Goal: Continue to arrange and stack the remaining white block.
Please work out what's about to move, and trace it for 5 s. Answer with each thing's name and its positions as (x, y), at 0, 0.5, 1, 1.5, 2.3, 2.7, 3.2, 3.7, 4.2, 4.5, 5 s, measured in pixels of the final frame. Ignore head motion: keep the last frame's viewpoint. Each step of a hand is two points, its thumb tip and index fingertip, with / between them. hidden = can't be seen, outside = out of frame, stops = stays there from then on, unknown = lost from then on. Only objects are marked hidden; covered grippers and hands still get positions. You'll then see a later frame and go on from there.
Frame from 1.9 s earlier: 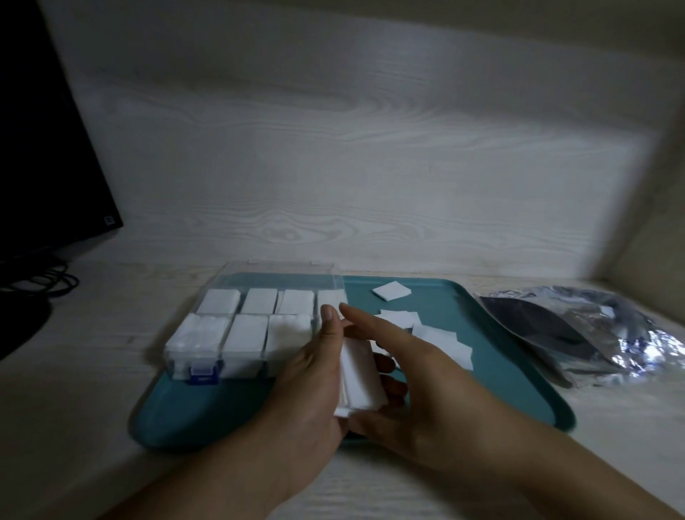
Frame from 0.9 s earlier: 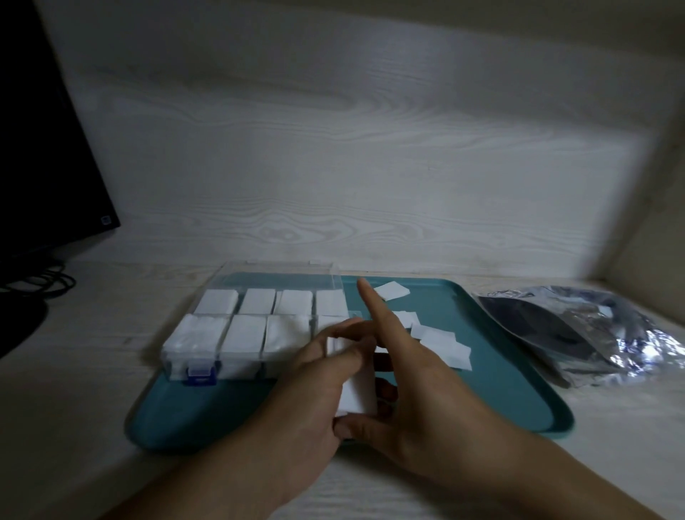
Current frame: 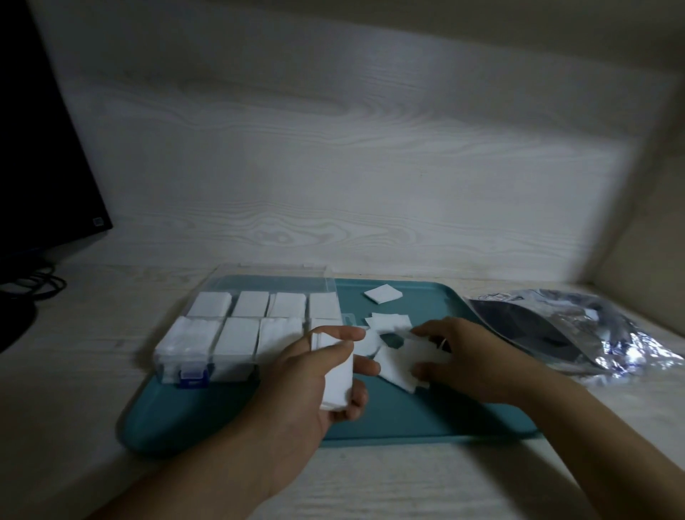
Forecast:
thick stack of white pads: (335, 372) (336, 372) (315, 361) (320, 367) (333, 367) (348, 368) (355, 363) (355, 368) (332, 357) (325, 348) (335, 355)
fanned bunch of white pads: (426, 350) (420, 324) (342, 350) (347, 353) (360, 357) (353, 358) hidden hidden hidden hidden hidden
small bunch of white pads: (398, 369) (398, 369) (398, 369) (398, 369) (398, 369) (398, 369) (398, 369) (398, 369) (398, 369) (382, 362) (411, 339)
left hand: (348, 346)/(365, 337) (349, 344)/(365, 335) (287, 289)/(324, 293) (317, 296)/(340, 304) (318, 302)/(373, 321) (339, 312)/(366, 312) (339, 311)/(380, 326) (346, 313)/(386, 321) (356, 343)/(362, 310) (319, 290)/(347, 312) (330, 311)/(361, 317)
right hand: (413, 368)/(407, 330) (442, 326)/(433, 331) (349, 364)/(337, 368) (352, 362)/(353, 374) (353, 357)/(360, 338) (354, 347)/(353, 309) (343, 408)/(349, 285) (338, 409)/(339, 295) (391, 328)/(385, 278) (374, 375)/(370, 331) (403, 330)/(411, 325)

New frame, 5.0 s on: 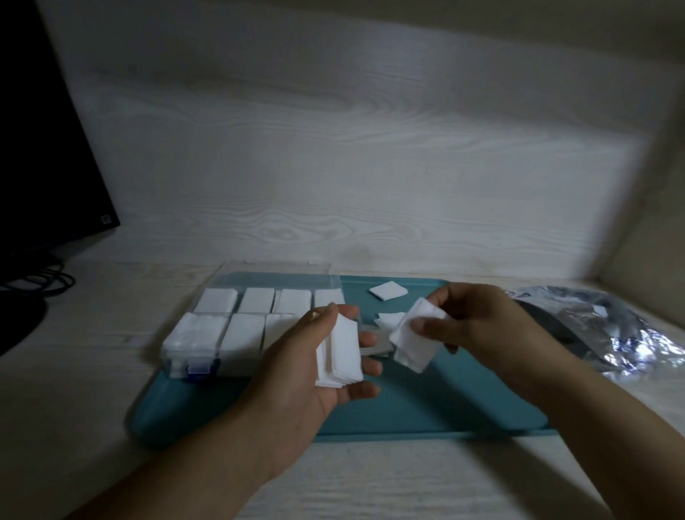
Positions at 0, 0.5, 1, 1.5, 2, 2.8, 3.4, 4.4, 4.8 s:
thick stack of white pads: (340, 351) (348, 383) (352, 383) (349, 383) (358, 380) (350, 376) (358, 375) (337, 348) (336, 349)
small bunch of white pads: (417, 335) (370, 354) (378, 332) (374, 344) (381, 343) (367, 361) hidden hidden hidden
white rectangular pad: hidden hidden hidden hidden hidden hidden hidden (390, 370) (404, 319)
left hand: (336, 307)/(367, 313) (360, 319)/(401, 331) (363, 334)/(401, 334) (364, 330)/(398, 331) (381, 344)/(401, 329) (363, 332)/(391, 327) (388, 326)/(401, 331) (337, 299)/(368, 316) (333, 304)/(364, 314)
right hand: (409, 326)/(417, 321) (371, 339)/(364, 335) (389, 311)/(388, 325) (378, 324)/(373, 327) (386, 321)/(384, 320) (368, 351)/(365, 335) (366, 358)/(354, 327) (385, 371)/(381, 360) (401, 322)/(401, 315)

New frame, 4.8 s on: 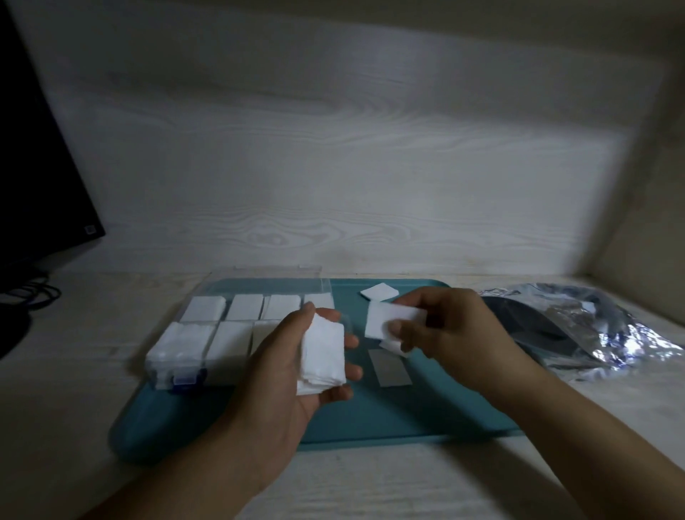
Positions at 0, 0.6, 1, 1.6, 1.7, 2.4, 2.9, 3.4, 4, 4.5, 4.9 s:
thick stack of white pads: (322, 355) (347, 377) (341, 374) (333, 361) (333, 361) (335, 363) (330, 357) (325, 352) (341, 362) stops
white rectangular pad: (392, 322) (355, 364) hidden hidden hidden hidden hidden hidden hidden hidden hidden
few overlapping white pads: (394, 348) (394, 348) (394, 348) (399, 347) (403, 338) (398, 354) (405, 334) (334, 342) hidden hidden hidden
left hand: (318, 310)/(351, 319) (350, 325)/(380, 338) (360, 341)/(369, 326) (337, 319)/(360, 321) (335, 321)/(359, 322) (337, 322)/(360, 322) (331, 320)/(355, 318) (314, 312)/(336, 300) (341, 321)/(360, 308) (345, 332)/(352, 300) (347, 330)/(347, 298)
right hand: (389, 325)/(389, 318) (360, 350)/(356, 313) (360, 348)/(343, 333) (384, 376)/(372, 338) (386, 340)/(387, 306) (391, 356)/(400, 314) (406, 336)/(420, 337) (344, 352)/(349, 339) (336, 399)/(346, 281) (327, 408)/(330, 328) (335, 402)/(337, 303)

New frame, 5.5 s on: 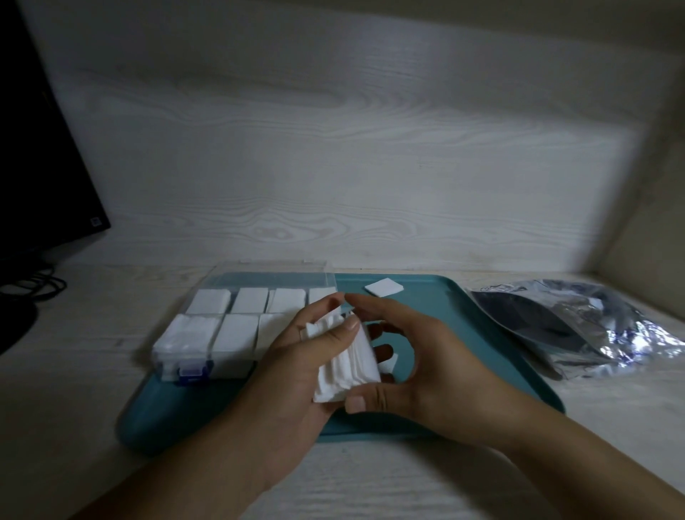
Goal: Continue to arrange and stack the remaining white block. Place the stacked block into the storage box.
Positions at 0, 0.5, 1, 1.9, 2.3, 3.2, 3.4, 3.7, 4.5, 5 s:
thick stack of white pads: (345, 358) (320, 345) (322, 342) (324, 351) (317, 341) (318, 341) (324, 346) (328, 353) (330, 353) (357, 365)
thin white pad: (389, 365) (373, 360) (346, 318) hidden hidden hidden hidden hidden hidden hidden
thick white pad: (384, 287) (384, 287) (384, 287) (384, 287) (383, 287) (403, 324) (379, 310) (343, 333) hidden hidden
left hand: (359, 325)/(364, 291) (327, 308)/(338, 287) (341, 316)/(342, 290) (337, 309)/(354, 300) (319, 295)/(331, 288) (325, 298)/(337, 291) (330, 303)/(344, 294) (335, 309)/(352, 289) (345, 310)/(351, 289) (373, 337)/(384, 314)
right hand: (342, 404)/(342, 290) (368, 363)/(378, 356) (356, 329)/(361, 354) (338, 362)/(333, 337) (379, 289)/(390, 272) (408, 316)/(390, 289) (382, 303)/(362, 276) (342, 328)/(324, 286) (338, 381)/(326, 283) (499, 275)/(511, 247)

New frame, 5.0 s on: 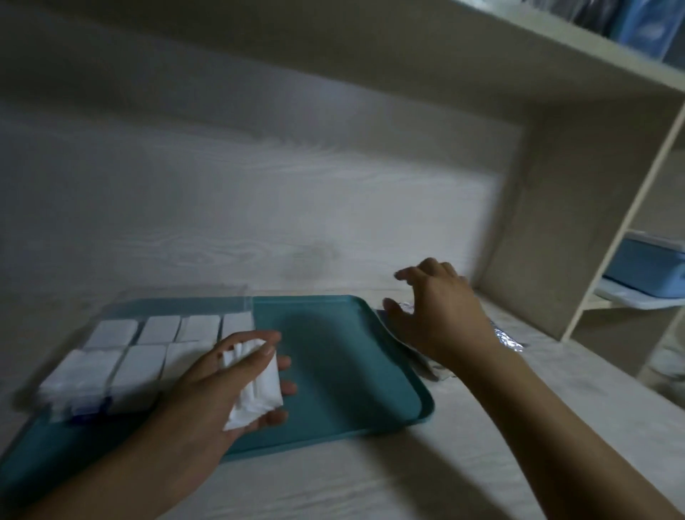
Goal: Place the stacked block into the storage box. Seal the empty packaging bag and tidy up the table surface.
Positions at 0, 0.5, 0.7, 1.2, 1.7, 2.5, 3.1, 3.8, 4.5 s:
thick stack of white pads: (255, 386) (355, 316) (399, 324) (363, 369) (352, 368) hidden hidden hidden hidden
silver foil zip bag: (455, 341) (409, 320) (401, 351) (366, 369) (362, 365) (355, 305) (376, 338) (374, 310) (346, 312)
left hand: (269, 361)/(283, 339) (376, 313)/(383, 301) (395, 318)/(415, 292) (359, 384)/(382, 337) (333, 366)/(350, 342) (327, 308)/(326, 307) (440, 324)/(437, 258) (377, 339)/(374, 260) (310, 250)/(301, 243)
right hand: (382, 300)/(394, 275) (434, 303)/(431, 314) (400, 316)/(401, 323) (369, 320)/(362, 328) (372, 310)/(363, 318) (393, 317)/(404, 278) (386, 346)/(384, 328) (395, 336)/(397, 334) (400, 352)/(412, 358)

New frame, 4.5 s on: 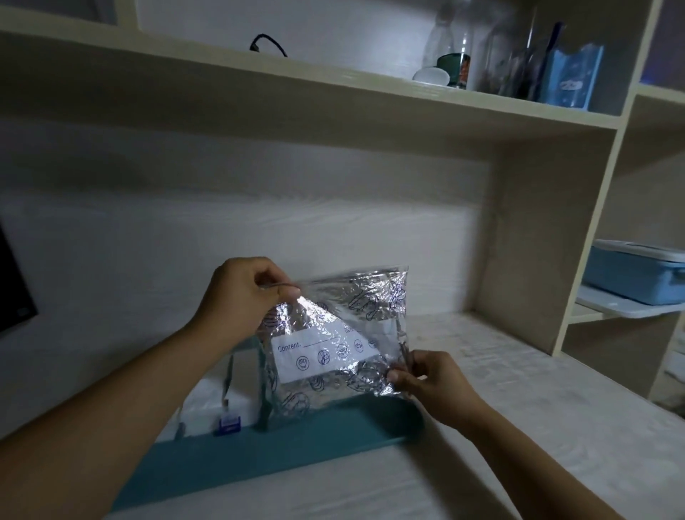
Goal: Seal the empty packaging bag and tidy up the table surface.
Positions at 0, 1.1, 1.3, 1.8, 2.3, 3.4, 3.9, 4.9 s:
silver foil zip bag: (334, 343) (367, 357) (361, 358) (373, 378) (374, 381) (340, 335) (345, 358) (316, 371)
left hand: (299, 292)/(291, 288) (313, 336)/(302, 336) (301, 313)/(303, 320) (301, 314)/(313, 317) (300, 308)/(299, 310) (296, 286)/(276, 229) (282, 317)/(290, 317) (313, 406)/(321, 376)
right hand: (388, 375)/(398, 380) (419, 295)/(421, 284) (427, 300)/(428, 295) (306, 296)/(305, 278) (312, 295)/(308, 298) (421, 269)/(412, 269) (349, 341)/(348, 295) (322, 364)/(329, 345)

